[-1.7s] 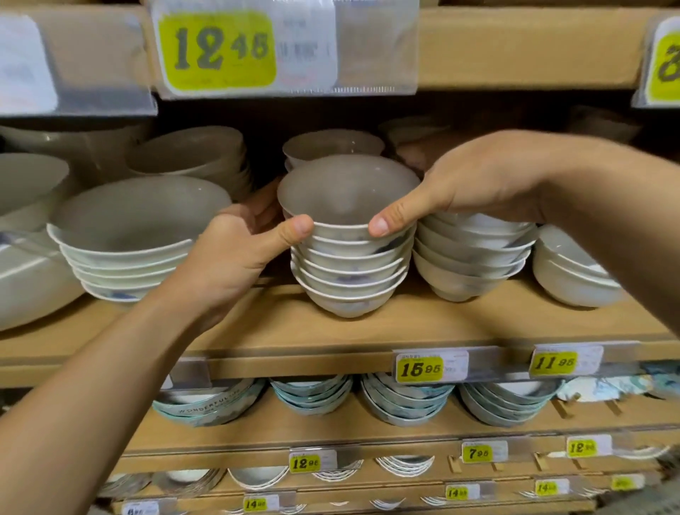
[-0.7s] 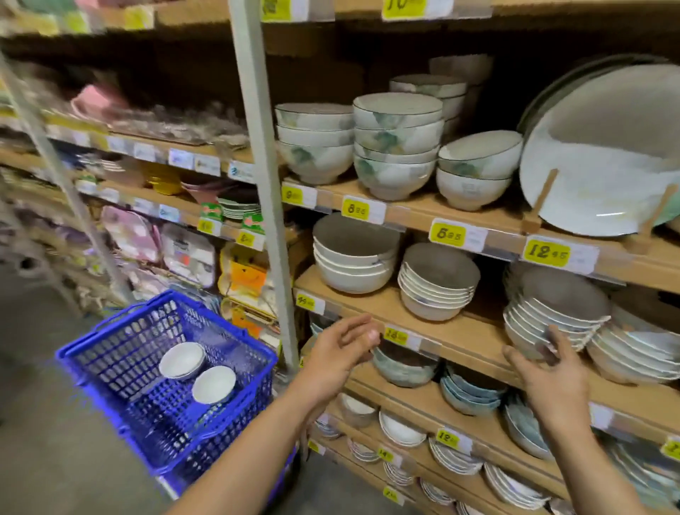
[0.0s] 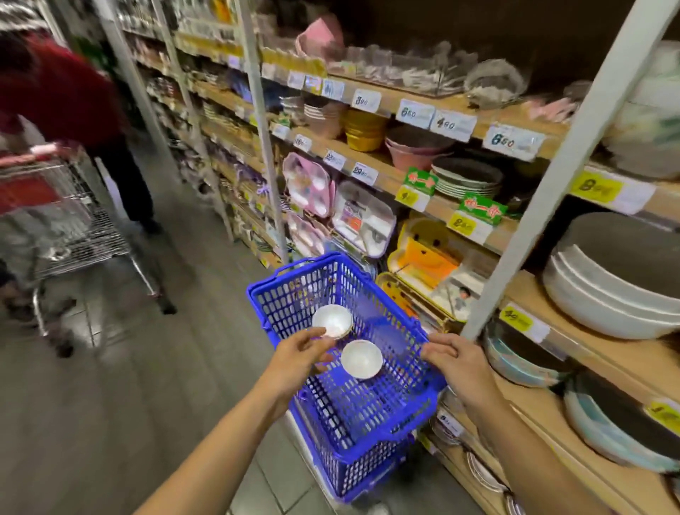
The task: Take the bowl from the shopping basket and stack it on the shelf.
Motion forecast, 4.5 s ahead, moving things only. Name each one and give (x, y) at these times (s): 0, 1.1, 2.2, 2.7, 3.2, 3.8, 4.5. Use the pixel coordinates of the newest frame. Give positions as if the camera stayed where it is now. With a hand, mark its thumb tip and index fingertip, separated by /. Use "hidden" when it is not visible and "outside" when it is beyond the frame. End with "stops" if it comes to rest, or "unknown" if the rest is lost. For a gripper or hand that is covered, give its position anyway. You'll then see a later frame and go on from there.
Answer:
small white ceramic bowl: (361, 359) (360, 351) (384, 338) (502, 423) outside outside hidden
left hand: (330, 344)/(329, 336) (354, 324)/(357, 323) (371, 323)/(383, 318) (485, 380)/(503, 384) outside outside outside
right hand: (429, 361)/(428, 346) (373, 352)/(376, 352) (395, 355)/(397, 355) (545, 474)/(527, 478) outside unknown

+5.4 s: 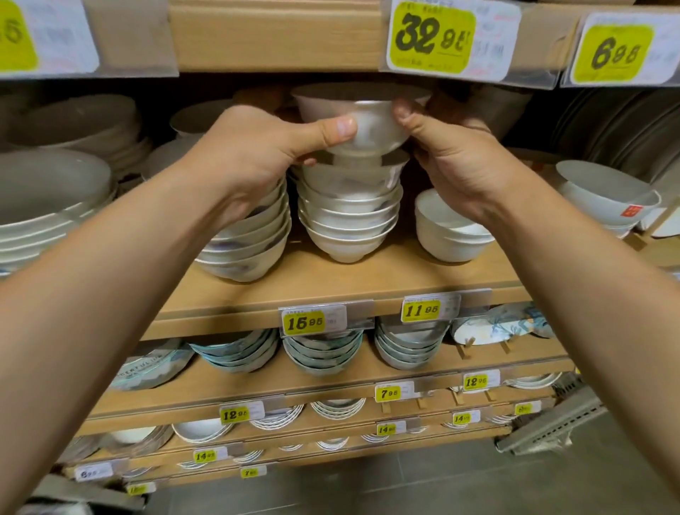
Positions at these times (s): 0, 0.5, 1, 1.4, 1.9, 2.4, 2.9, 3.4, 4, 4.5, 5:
small white ceramic bowl: (361, 119) (357, 139) (355, 161) (355, 157) (349, 156) stops
left hand: (359, 131)/(339, 119) (367, 170)/(321, 139) (365, 176)/(339, 161) (351, 173)/(306, 176) unknown
right hand: (385, 109)/(387, 86) (378, 139)/(372, 116) (380, 179)/(365, 146) (381, 198)/(386, 160) outside unknown

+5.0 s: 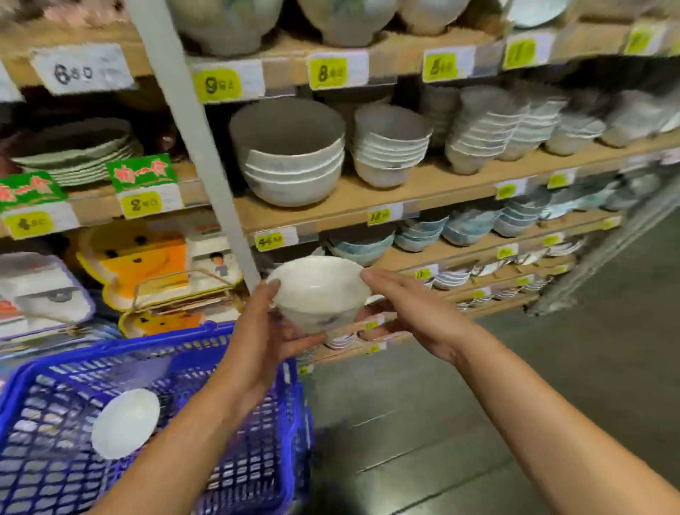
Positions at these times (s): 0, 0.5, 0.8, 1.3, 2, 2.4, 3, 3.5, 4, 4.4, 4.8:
small white ceramic bowl: (320, 292) (561, 233) (596, 172) (529, 98) (497, 97) stops
left hand: (280, 281)/(298, 275) (547, 206)/(552, 220) (645, 180)/(591, 151) (562, 116)/(531, 77) (511, 115)/(496, 97) (511, 116)/(485, 95) (520, 117)/(476, 95) (550, 165)/(517, 156) (360, 403)/(352, 386) (153, 507)/(158, 488) (72, 471)/(77, 465)
right hand: (358, 275)/(343, 282) (663, 233)/(617, 216) (676, 165)/(633, 155) (561, 113)/(564, 76) (529, 94)/(532, 104) (524, 107)/(507, 114) (530, 112)/(521, 98) (534, 162)/(513, 152) (399, 313)/(387, 308) (236, 373)/(228, 368) (157, 389)/(159, 380)

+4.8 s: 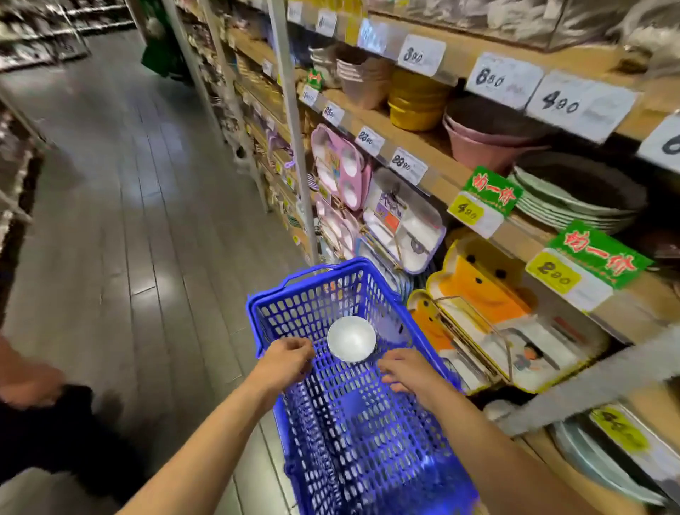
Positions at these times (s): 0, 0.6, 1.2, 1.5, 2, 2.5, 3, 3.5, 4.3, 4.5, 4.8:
small white ceramic bowl: (352, 339) (351, 338) (356, 346) (392, 356) outside hidden hidden hidden hidden hidden hidden
left hand: (313, 353)/(316, 355) (339, 338)/(330, 338) (338, 333)/(341, 337) (369, 350)/(379, 348) outside unknown
right hand: (379, 366)/(386, 366) (362, 357)/(369, 357) (372, 363)/(368, 368) (409, 389)/(400, 387) outside unknown

